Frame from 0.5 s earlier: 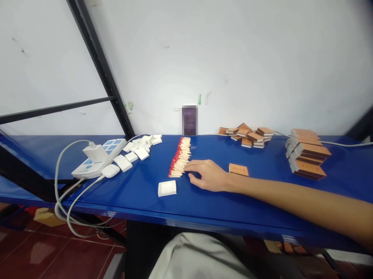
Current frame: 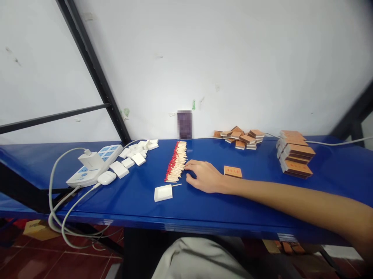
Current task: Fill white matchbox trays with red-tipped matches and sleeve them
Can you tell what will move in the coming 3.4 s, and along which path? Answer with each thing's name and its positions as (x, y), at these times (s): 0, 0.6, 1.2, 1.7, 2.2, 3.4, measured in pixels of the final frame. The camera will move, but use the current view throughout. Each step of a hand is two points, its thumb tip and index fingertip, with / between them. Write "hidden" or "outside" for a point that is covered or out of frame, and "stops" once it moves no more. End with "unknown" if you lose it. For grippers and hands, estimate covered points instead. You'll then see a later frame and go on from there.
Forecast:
white matchbox tray: (163, 193) (163, 193) (164, 192) (165, 193) (170, 198) (172, 197)
right hand: (188, 174)/(184, 173) (190, 173)/(186, 171) (189, 176)/(184, 176) (188, 180)/(182, 181) (188, 188)/(179, 190) (185, 187)/(171, 181)

